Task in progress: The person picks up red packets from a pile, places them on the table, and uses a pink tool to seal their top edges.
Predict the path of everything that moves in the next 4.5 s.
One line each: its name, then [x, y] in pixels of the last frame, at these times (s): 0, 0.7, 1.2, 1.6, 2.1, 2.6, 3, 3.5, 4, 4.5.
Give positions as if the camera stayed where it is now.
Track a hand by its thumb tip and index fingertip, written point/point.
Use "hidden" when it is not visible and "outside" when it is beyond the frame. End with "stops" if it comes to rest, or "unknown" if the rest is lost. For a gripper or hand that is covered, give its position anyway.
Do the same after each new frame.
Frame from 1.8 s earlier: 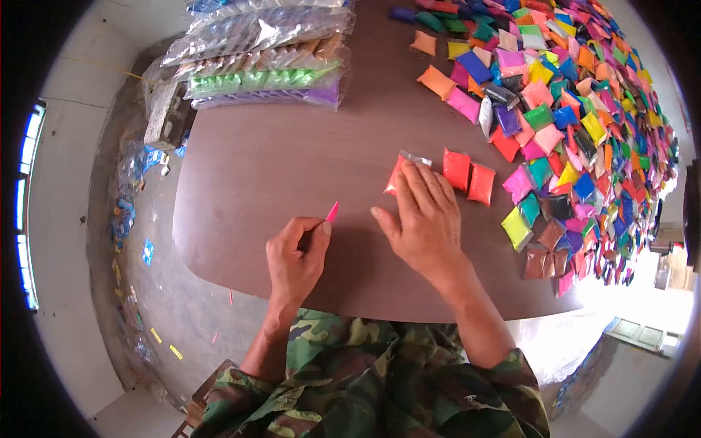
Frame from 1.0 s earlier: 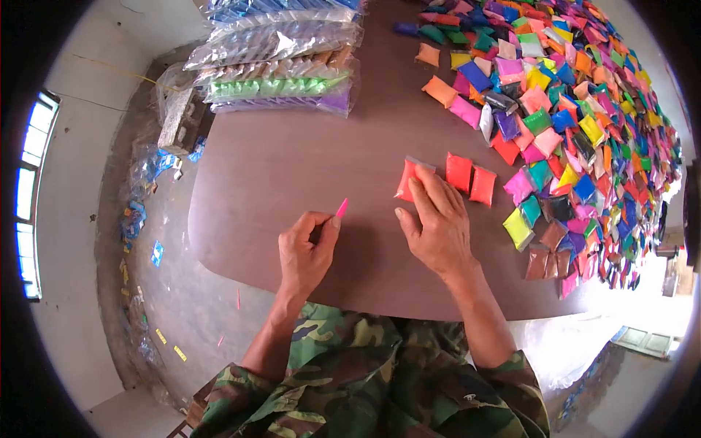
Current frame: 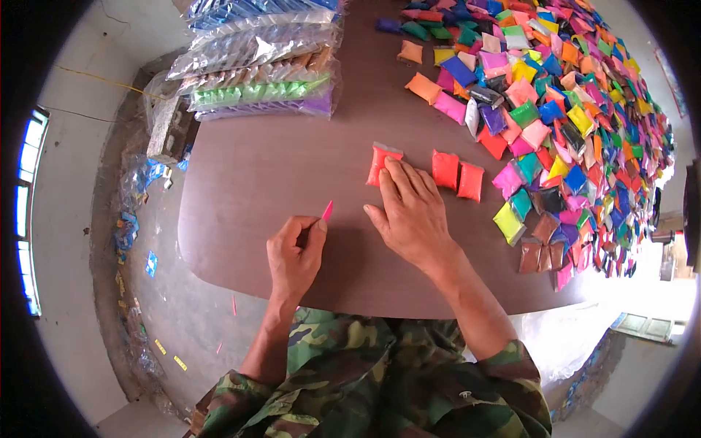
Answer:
red packet: [445, 170] [445, 170] [444, 169] [432, 193] [431, 195] [429, 199] [425, 212] [426, 216] [424, 214] [420, 215]
right hand: [373, 208]/[385, 171] [365, 207]/[380, 162] [425, 199]/[447, 167] [418, 230]/[433, 196] [405, 238]/[425, 196] [416, 230]/[429, 194] [411, 242]/[424, 205] [411, 257]/[427, 222] [406, 253]/[426, 215] [402, 254]/[419, 220]

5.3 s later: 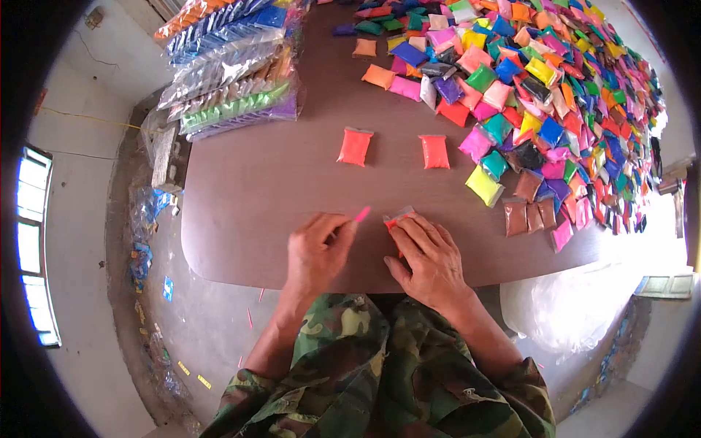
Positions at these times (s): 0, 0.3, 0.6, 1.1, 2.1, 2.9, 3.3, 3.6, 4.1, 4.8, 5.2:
thin pink tool: [360, 216] [389, 230] [389, 216] [413, 218] [397, 226] hidden hidden hidden hidden [293, 202] [291, 200]
red packet: [401, 228] [401, 233] [407, 235] [411, 234] [407, 238] [407, 242] [403, 243] [400, 245] [400, 246] [401, 229] [392, 166]
left hand: [350, 224]/[348, 219] [373, 232]/[371, 232] [377, 220]/[374, 220] [402, 217]/[395, 218] [384, 231]/[380, 229] [384, 239]/[380, 240] [375, 251]/[372, 252] [377, 256]/[374, 256] [374, 256]/[371, 257] [289, 209]/[286, 215] [287, 208]/[283, 214]
right hand: [391, 260]/[396, 228] [396, 260]/[400, 234] [398, 261]/[401, 237] [401, 259]/[404, 234] [407, 256]/[414, 242] [406, 254]/[414, 240] [412, 251]/[417, 243] [412, 251]/[416, 245] [412, 249]/[415, 243] [402, 253]/[403, 231] [404, 182]/[392, 161]

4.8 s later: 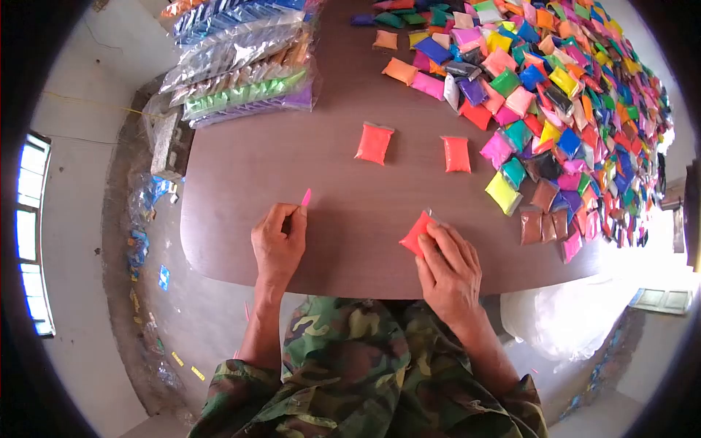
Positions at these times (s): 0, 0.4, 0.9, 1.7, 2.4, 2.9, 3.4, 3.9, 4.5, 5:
thin pink tool: [306, 199] [304, 197] [303, 196] [302, 197] [303, 198] [423, 239] [445, 236] [466, 226] [442, 230] [431, 235]
red packet: [418, 233] [412, 167] [407, 146] stops
red packet: [457, 153] [457, 153] [457, 153] [455, 149] [448, 221] [451, 242] [452, 240] [458, 239] [454, 252] [452, 253]
left hand: [300, 207]/[297, 213] [299, 206]/[294, 212] [297, 207]/[292, 212] [296, 205]/[292, 210] [297, 208]/[293, 213] [407, 246]/[407, 240] [433, 237]/[431, 235] [453, 224]/[448, 223] [429, 235]/[426, 233] [430, 256]/[426, 255]
right hand: [420, 259]/[423, 237] [426, 185]/[415, 162] [420, 168]/[408, 143] [411, 170]/[418, 136] [437, 251]/[443, 226] [441, 275]/[449, 250] [444, 265]/[453, 248] [446, 263]/[454, 248] [451, 269]/[463, 250] [453, 273]/[459, 261]

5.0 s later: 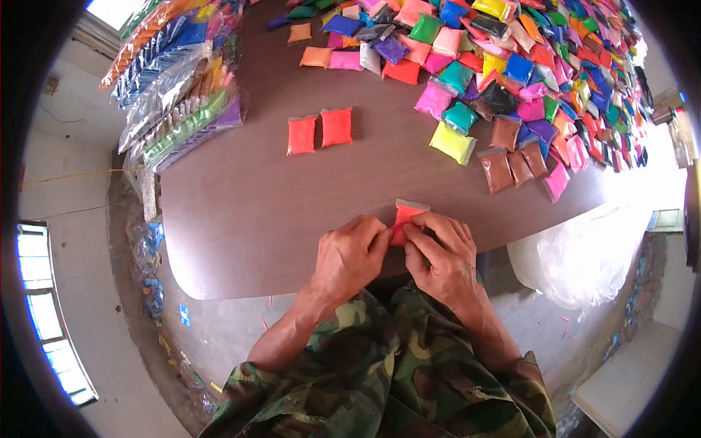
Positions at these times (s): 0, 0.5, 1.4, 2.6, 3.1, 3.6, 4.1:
thin pink tool: [376, 209] [368, 216] [381, 236] [301, 206] [300, 203] [298, 203] [310, 205]
red packet: [409, 221] [401, 223] [398, 226] [399, 219] [397, 217] [405, 188] [414, 210]
left hand: [381, 231]/[377, 230] [362, 226]/[356, 227] [374, 247]/[371, 247] [297, 216]/[293, 219] [296, 214]/[293, 216] [295, 214]/[290, 215] [308, 217]/[303, 217]
right hand: [411, 243]/[410, 229] [408, 242]/[405, 225] [408, 235]/[406, 222] [386, 263]/[392, 226] [386, 262]/[392, 227] [411, 200]/[418, 178] [427, 219]/[446, 195]

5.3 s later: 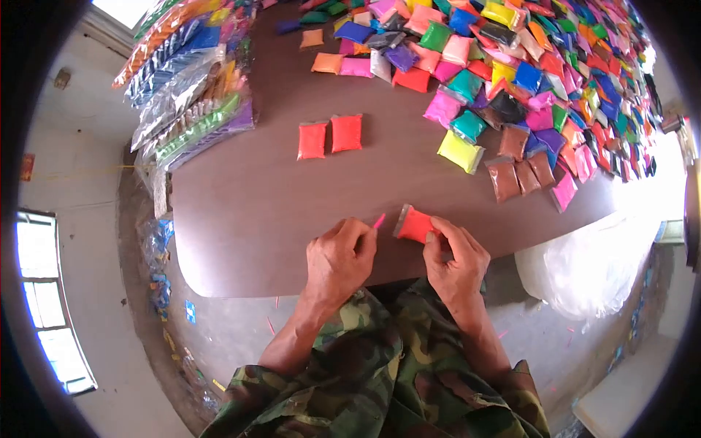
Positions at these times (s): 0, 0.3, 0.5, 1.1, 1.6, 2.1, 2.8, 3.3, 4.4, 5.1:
thin pink tool: [378, 222] [364, 218] [339, 214] [341, 213] [340, 212] [324, 136] [323, 135] [295, 129] [299, 135] [297, 143]
red packet: [414, 224] [421, 217] [422, 201] [380, 127] [375, 124] [371, 126] stops
red packet: [412, 79] [412, 79] [412, 79] [412, 79] [412, 79] [412, 79] [412, 79] [412, 79] [407, 221] [410, 225]
left hand: [371, 232]/[365, 236] [358, 228]/[352, 232] [334, 223]/[328, 228] [335, 224]/[329, 227] [333, 223]/[328, 225] [316, 146]/[311, 144] [316, 145]/[312, 141] [290, 141]/[289, 142] [298, 145]/[293, 147] [296, 151]/[291, 151]
right hand: [432, 233]/[436, 219] [432, 237]/[441, 216] [421, 229]/[439, 197] [372, 151]/[389, 127] [373, 143]/[371, 118] [371, 144]/[369, 119] [369, 148]/[369, 121] [399, 104]/[403, 87] [403, 249]/[408, 210] [399, 263]/[416, 216]

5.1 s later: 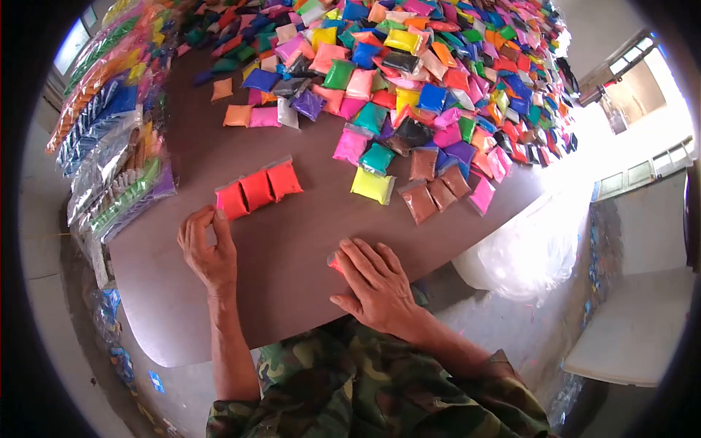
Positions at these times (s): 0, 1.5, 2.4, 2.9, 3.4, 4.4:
thin pink tool: [219, 205] [211, 200] [217, 204] [215, 204] [256, 212] [346, 228]
red packet: [337, 264] [347, 263] [344, 255] [341, 253] [346, 256] [350, 254]
left hand: [219, 213]/[215, 214] [210, 214]/[208, 214] [213, 213]/[211, 214] [214, 213]/[211, 214] [228, 216]/[224, 215] [337, 233]/[327, 234]
right hand: [336, 301]/[341, 256] [340, 301]/[350, 252] [345, 292]/[341, 258] [341, 292]/[335, 256] [348, 294]/[343, 264] [351, 288]/[350, 266]

